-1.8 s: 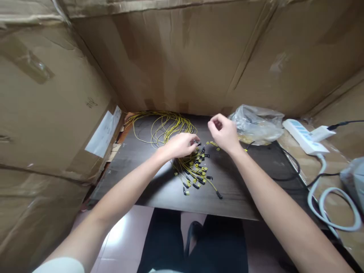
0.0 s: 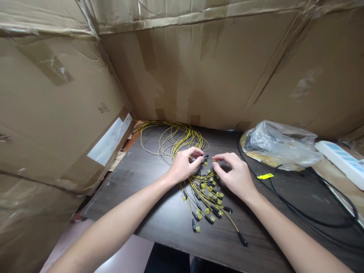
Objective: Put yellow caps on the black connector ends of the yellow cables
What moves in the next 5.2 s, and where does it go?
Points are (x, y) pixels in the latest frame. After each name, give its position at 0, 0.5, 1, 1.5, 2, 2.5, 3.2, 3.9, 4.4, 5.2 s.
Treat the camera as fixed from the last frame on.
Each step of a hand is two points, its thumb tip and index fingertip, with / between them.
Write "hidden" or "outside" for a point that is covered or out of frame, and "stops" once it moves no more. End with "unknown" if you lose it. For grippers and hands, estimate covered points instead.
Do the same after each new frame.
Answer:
left hand: (203, 157)/(204, 155) (201, 159)/(203, 156) (204, 161)/(204, 160) (202, 162)/(202, 159) (202, 164)/(203, 162) (204, 165)/(204, 163) stops
right hand: (215, 164)/(213, 162) (206, 161)/(203, 159) (208, 161)/(206, 160) (206, 163)/(204, 162) (206, 165)/(204, 164) (208, 164)/(207, 161) (207, 164)/(207, 166) (208, 162)/(208, 169) (208, 162)/(209, 170) (208, 161)/(211, 172)

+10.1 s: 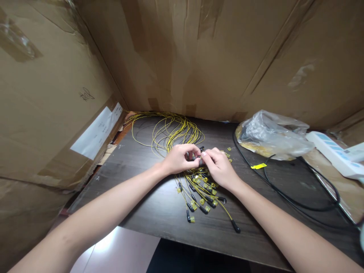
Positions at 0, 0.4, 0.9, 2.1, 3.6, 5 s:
yellow cable with black connector: (198, 157) (198, 157) (198, 150) (199, 151) (199, 156) (199, 155)
left hand: (199, 160)/(200, 157) (198, 159)/(200, 157) (198, 147)/(198, 144) (199, 152)/(200, 149) (199, 157)/(202, 155) (199, 157)/(200, 155)
right hand: (202, 153)/(207, 166) (203, 157)/(203, 161) (195, 162)/(194, 162) (206, 151)/(203, 150) (203, 151)/(203, 162) (202, 151)/(204, 162)

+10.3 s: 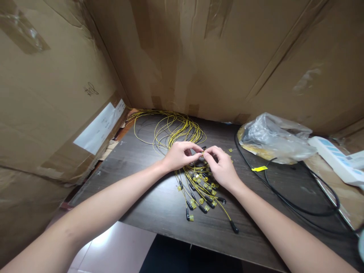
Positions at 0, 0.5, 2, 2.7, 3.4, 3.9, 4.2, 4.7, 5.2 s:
left hand: (201, 155)/(202, 152) (198, 153)/(204, 151) (197, 155)/(204, 148) (198, 152)/(203, 149) (197, 147)/(202, 149) (195, 155)/(203, 151) (197, 156)/(204, 151) (196, 156)/(205, 150) (196, 152)/(206, 145)
right hand: (205, 153)/(204, 159) (202, 155)/(203, 157) (202, 156)/(199, 151) (202, 157)/(200, 153) (199, 159)/(199, 158) (200, 159)/(198, 157) (201, 158)/(200, 157) (200, 159)/(199, 158) (210, 152)/(205, 146)

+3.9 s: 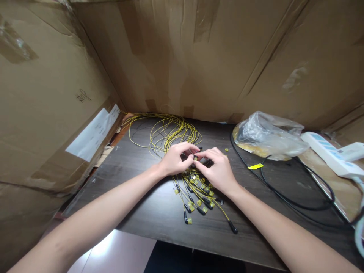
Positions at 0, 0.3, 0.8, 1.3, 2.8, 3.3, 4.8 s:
small yellow cap: (196, 158) (196, 157) (196, 157) (199, 155) (196, 148) hidden hidden
yellow cable with black connector: hidden hidden hidden hidden (208, 155) (202, 157) (198, 154)
left hand: (191, 156)/(199, 152) (193, 157)/(200, 152) (192, 157)/(200, 151) (192, 153)/(201, 146) (191, 155)/(198, 145) (202, 161)/(207, 155) (199, 155)/(201, 152)
right hand: (196, 160)/(194, 158) (197, 159)/(196, 158) (196, 159)/(195, 159) (205, 152)/(201, 147) (210, 154)/(209, 152) (205, 158)/(201, 158) (204, 156)/(203, 157)

